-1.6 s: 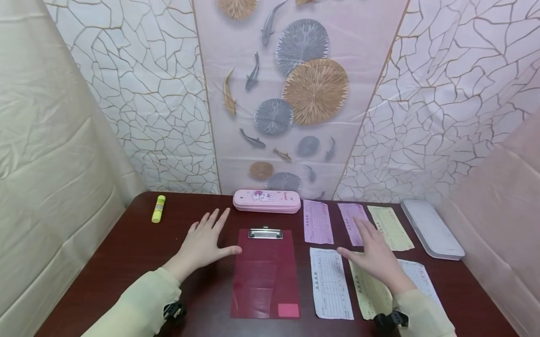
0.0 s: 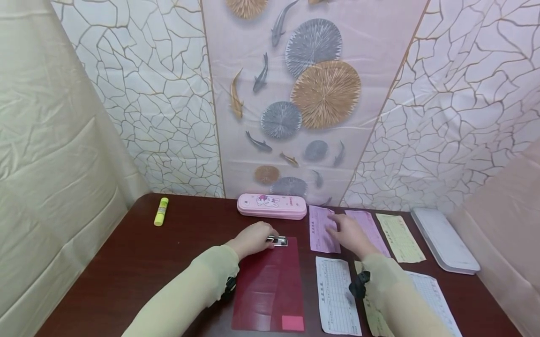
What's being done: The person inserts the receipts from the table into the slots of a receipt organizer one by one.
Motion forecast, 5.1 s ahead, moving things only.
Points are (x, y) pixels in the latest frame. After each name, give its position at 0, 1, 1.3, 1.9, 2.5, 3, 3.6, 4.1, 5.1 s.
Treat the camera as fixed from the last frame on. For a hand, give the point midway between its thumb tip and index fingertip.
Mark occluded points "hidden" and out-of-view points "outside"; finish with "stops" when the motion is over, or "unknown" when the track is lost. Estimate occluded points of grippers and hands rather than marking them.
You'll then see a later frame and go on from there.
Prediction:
pink receipt: (323, 229) (322, 230) (322, 230) (322, 232) (318, 231) (320, 228) (332, 228) (325, 237) (289, 264)
right hand: (331, 221) (326, 213) (326, 211) (328, 211) (333, 212) (341, 213) (357, 217) (352, 232) (316, 260)

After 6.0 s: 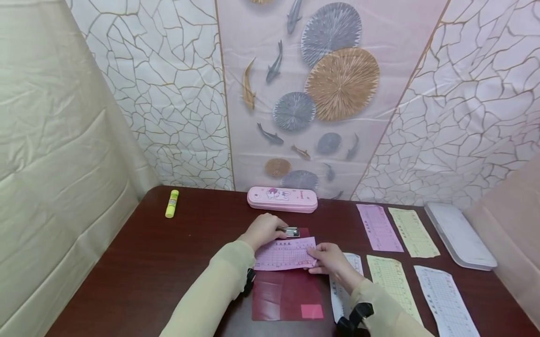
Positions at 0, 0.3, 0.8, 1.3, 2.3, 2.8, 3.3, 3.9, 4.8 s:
right hand: (313, 250) (307, 249) (307, 247) (309, 241) (309, 238) (311, 242) (317, 252) (320, 257) (345, 243)

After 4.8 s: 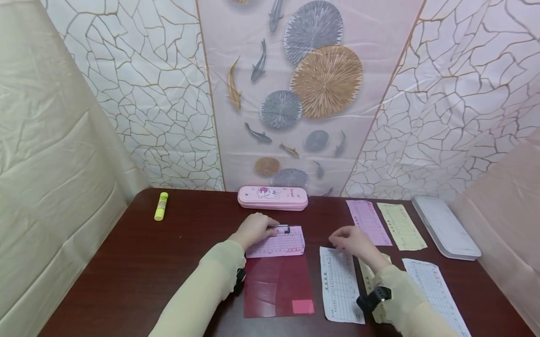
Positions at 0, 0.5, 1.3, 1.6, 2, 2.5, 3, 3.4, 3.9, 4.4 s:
pink receipt: (368, 221) (368, 221) (368, 221) (361, 224) (360, 223) (354, 225) stops
right hand: (335, 239) (351, 226) (362, 207) (364, 207) (366, 204) (362, 206) (368, 208) (367, 211) (370, 215) (370, 216)

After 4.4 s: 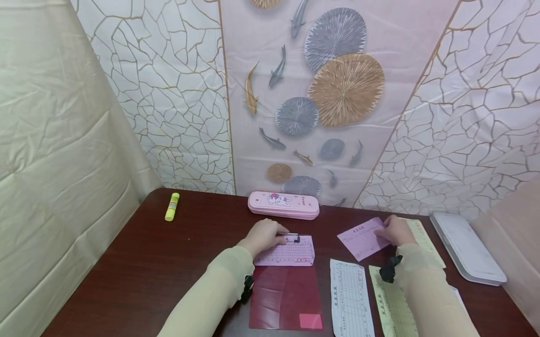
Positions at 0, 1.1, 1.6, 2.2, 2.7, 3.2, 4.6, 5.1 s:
pink receipt: (364, 239) (362, 237) (357, 235) (355, 228) (346, 236) (327, 255) (287, 256) (284, 257)
right hand: (385, 229) (387, 234) (386, 236) (383, 233) (375, 241) (357, 256) (314, 259) (307, 259)

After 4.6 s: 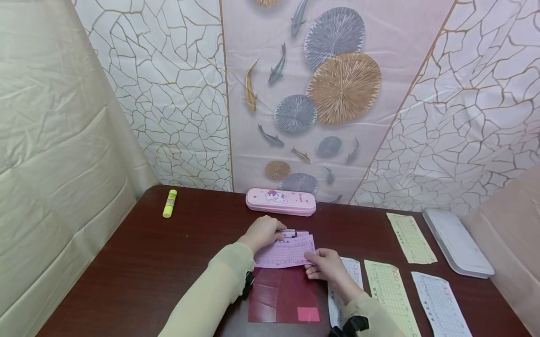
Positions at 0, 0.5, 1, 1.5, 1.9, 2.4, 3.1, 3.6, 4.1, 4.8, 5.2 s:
right hand: (311, 255) (305, 255) (303, 254) (305, 252) (305, 251) (306, 246) (314, 254) (323, 250) (343, 246) (378, 237) (393, 234)

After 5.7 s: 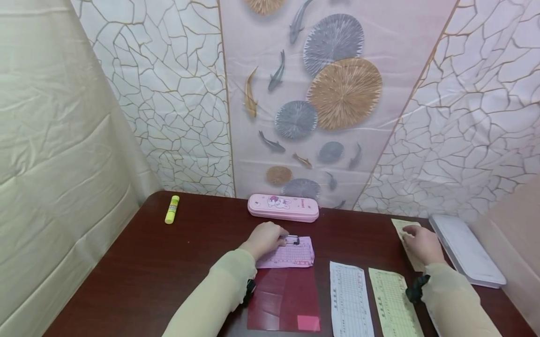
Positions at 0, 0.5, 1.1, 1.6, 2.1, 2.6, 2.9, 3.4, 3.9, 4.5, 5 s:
yellow receipt: (408, 238) (403, 233) (401, 244) (401, 246) (400, 247) (399, 249) (396, 252) (386, 230) (382, 227) (376, 228) (364, 229)

